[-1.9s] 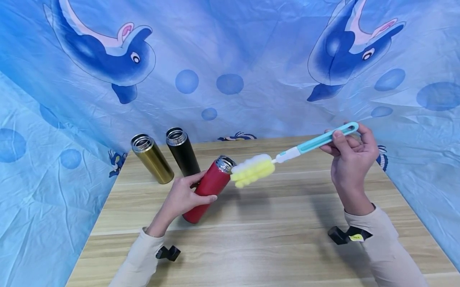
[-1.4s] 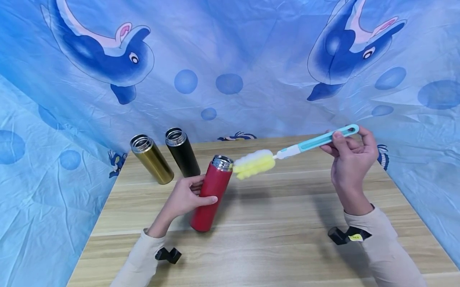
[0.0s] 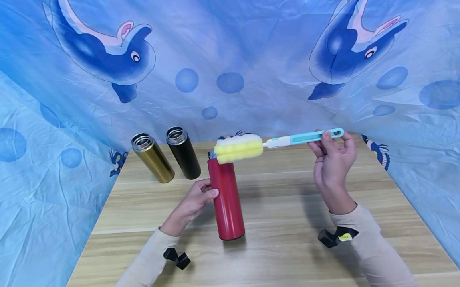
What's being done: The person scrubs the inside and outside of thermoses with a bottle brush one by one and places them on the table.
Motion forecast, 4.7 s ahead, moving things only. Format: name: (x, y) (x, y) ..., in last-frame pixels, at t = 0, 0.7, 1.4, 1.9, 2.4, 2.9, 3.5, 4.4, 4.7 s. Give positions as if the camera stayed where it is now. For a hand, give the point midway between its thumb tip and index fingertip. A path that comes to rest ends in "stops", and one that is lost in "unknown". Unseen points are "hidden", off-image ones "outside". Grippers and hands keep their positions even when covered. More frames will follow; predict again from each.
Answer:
red thermos: (226, 197) (226, 195) (223, 187) (223, 183) (222, 182) (224, 186) (224, 189) (227, 193) (227, 194)
sponge bottle brush with teal handle: (279, 142) (276, 149) (275, 166) (275, 182) (278, 198) (278, 190) (278, 177) (278, 164) (278, 160)
left hand: (218, 188) (217, 182) (214, 176) (213, 173) (212, 173) (215, 175) (217, 181) (222, 181) (221, 181)
right hand: (328, 129) (323, 135) (318, 150) (317, 164) (320, 174) (318, 169) (319, 160) (321, 149) (321, 146)

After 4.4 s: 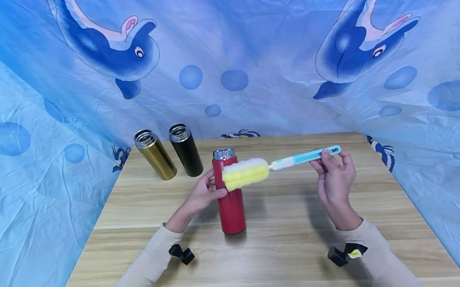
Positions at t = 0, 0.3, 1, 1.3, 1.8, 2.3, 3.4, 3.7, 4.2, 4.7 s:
sponge bottle brush with teal handle: (281, 163) (282, 160) (282, 161) (283, 154) (282, 145) (280, 151) (279, 179) (280, 190) (282, 197) (283, 183)
right hand: (325, 149) (326, 146) (325, 147) (328, 143) (330, 135) (325, 141) (323, 165) (323, 174) (325, 177) (327, 167)

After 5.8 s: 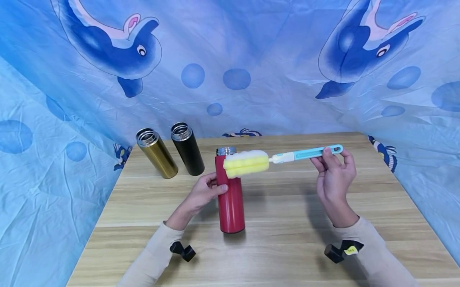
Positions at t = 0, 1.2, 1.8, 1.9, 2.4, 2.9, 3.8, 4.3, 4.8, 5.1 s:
red thermos: (229, 191) (232, 192) (232, 193) (232, 195) (231, 193) (230, 188) (229, 178) (227, 174) (227, 168) (227, 167)
sponge bottle brush with teal handle: (283, 158) (279, 153) (280, 153) (281, 153) (280, 155) (281, 166) (283, 189) (286, 197) (286, 203) (284, 203)
left hand: (225, 181) (227, 182) (225, 184) (225, 185) (223, 184) (222, 178) (221, 170) (219, 165) (217, 160) (217, 160)
right hand: (328, 147) (325, 145) (325, 145) (327, 144) (327, 146) (326, 155) (327, 175) (330, 183) (329, 189) (325, 190)

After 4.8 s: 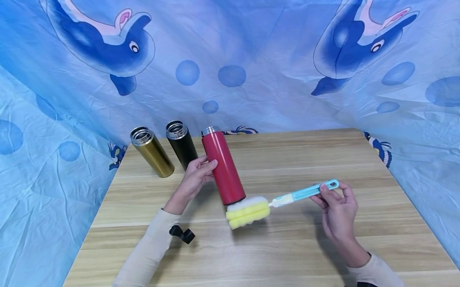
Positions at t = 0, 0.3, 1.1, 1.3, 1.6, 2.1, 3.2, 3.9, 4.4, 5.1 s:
red thermos: (223, 166) (223, 166) (224, 168) (224, 168) (226, 170) (212, 172) (133, 175) (114, 156) (121, 152) (123, 155)
sponge bottle brush with teal handle: (282, 200) (280, 200) (282, 198) (286, 195) (279, 200) (291, 193) (315, 175) (319, 176) stops
left hand: (213, 159) (213, 159) (215, 161) (214, 162) (216, 163) (204, 169) (124, 177) (106, 157) (113, 152) (115, 154)
right hand: (324, 186) (320, 186) (321, 183) (325, 180) (318, 182) (333, 176) (358, 163) (361, 164) (360, 167) (360, 168)

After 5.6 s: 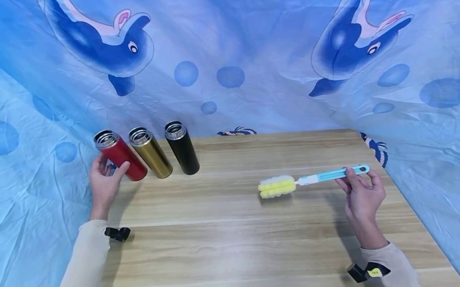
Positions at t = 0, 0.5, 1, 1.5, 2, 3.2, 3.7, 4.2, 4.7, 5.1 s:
gold thermos: (151, 153) (151, 153) (151, 153) (151, 153) (150, 161) (180, 183) (192, 188) (200, 187) (206, 186) (206, 187)
sponge bottle brush with teal handle: (313, 179) (312, 179) (313, 180) (314, 181) (314, 180) (306, 162) (301, 146) (292, 138) (291, 139) (290, 144)
left hand: (108, 158) (124, 167) (142, 156) (145, 153) (144, 161) (175, 184) (189, 188) (198, 189) (204, 187) (206, 189)
right hand: (353, 168) (352, 168) (353, 169) (353, 170) (355, 168) (350, 145) (347, 127) (339, 116) (337, 114) (330, 117)

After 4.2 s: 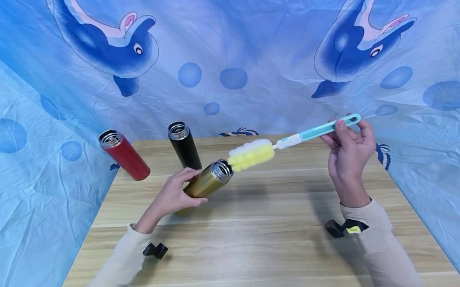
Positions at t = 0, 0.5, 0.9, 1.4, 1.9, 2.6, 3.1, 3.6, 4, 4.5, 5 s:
gold thermos: (203, 187) (208, 186) (209, 187) (212, 188) (213, 187) stops
sponge bottle brush with teal handle: (295, 140) (293, 140) (292, 145) (288, 147) (284, 149) (276, 154) (271, 157) (267, 160) (265, 162) (263, 161) (260, 163)
left hand: (200, 189) (207, 187) (209, 189) (210, 189) (212, 190) stops
right hand: (341, 118) (339, 116) (333, 119) (326, 121) (323, 122) (313, 127) (308, 130) (303, 132) (302, 135) (300, 136) (297, 136)

